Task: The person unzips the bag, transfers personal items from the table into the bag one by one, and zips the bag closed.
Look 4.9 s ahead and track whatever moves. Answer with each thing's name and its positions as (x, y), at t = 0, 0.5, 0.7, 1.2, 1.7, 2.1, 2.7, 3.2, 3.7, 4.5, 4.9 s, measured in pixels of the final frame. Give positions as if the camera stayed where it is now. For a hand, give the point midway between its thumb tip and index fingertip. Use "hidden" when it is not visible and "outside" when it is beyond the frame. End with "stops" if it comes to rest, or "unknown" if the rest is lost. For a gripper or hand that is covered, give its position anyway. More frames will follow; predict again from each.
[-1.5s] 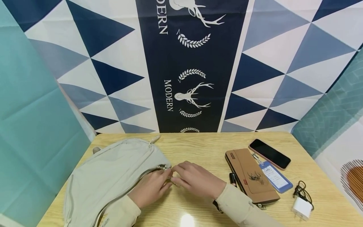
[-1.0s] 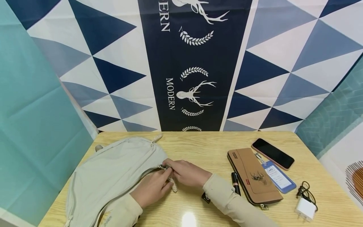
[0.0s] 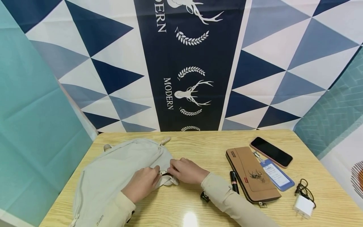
light grey shoulder bag: (118, 175) (121, 174) (122, 173) (125, 173) (128, 173) (128, 172) (131, 171) (132, 171) (133, 172) (137, 171) (141, 170)
left hand: (165, 176) (166, 180) (166, 180) (165, 180) (162, 184) (158, 185) (153, 188) (147, 190) (140, 192) (131, 195) (117, 202)
right hand: (176, 171) (179, 177) (180, 178) (181, 176) (185, 177) (185, 178) (186, 177) (187, 178) (188, 177) (191, 177) (195, 177)

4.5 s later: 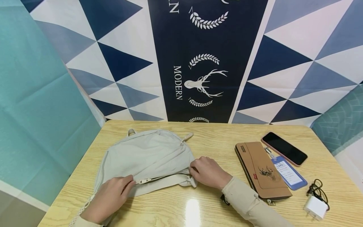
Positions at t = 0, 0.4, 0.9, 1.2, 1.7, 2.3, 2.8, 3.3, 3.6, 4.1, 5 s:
light grey shoulder bag: (144, 163) (148, 163) (150, 163) (150, 163) (150, 164) (152, 163) (154, 161) (158, 160) (160, 160) (160, 161) (155, 161)
left hand: (138, 187) (124, 192) (115, 195) (113, 193) (115, 203) (147, 188) (154, 181) (156, 174) (157, 172) (154, 170) (138, 156)
right hand: (198, 172) (202, 172) (206, 172) (206, 174) (205, 178) (199, 183) (198, 199) (181, 197) (160, 190) (152, 195) (154, 205)

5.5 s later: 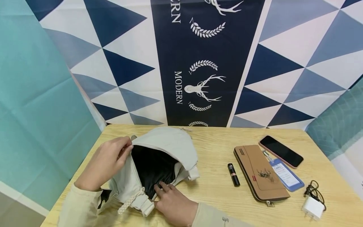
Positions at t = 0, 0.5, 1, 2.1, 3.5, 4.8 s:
brown long wallet: (261, 173) (261, 173) (261, 173) (256, 170) (255, 171) (243, 174)
left hand: (137, 150) (149, 161) (152, 165) stops
right hand: (163, 206) (160, 205) (191, 202) (259, 181) (268, 179) (257, 186)

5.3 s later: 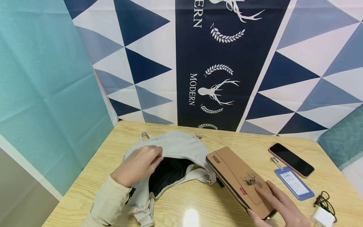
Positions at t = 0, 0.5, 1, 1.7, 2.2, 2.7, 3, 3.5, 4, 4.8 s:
brown long wallet: (242, 183) (215, 193) (198, 189) (184, 176) (178, 175) (179, 179) (177, 177) (173, 173) (172, 172) (176, 173)
right hand: (256, 197) (233, 214) (216, 209) (200, 188) (189, 186) (190, 196) (187, 191) (183, 181) (180, 177) (183, 200)

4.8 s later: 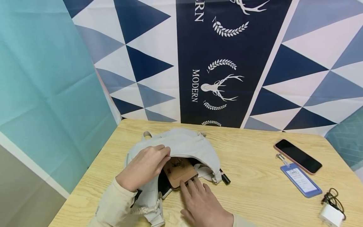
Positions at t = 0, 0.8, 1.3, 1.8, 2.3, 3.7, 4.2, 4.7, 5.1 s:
right hand: (186, 197) (184, 192) (184, 187) (182, 172) (180, 169) (183, 186) (196, 194) (237, 185) (266, 182)

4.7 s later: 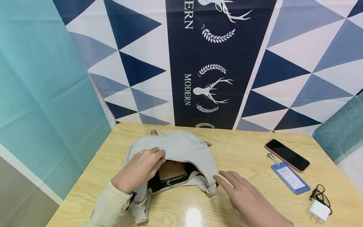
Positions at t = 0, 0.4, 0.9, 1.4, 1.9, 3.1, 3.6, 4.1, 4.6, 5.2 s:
blue ID card holder: (290, 178) (290, 178) (287, 176) (280, 182) (275, 187) (267, 189) (259, 184) (255, 181) (245, 188) (219, 199)
right hand: (229, 184) (256, 180) (287, 188) (288, 196) (281, 201) (277, 197) (271, 189) (268, 184) (261, 190) (237, 198)

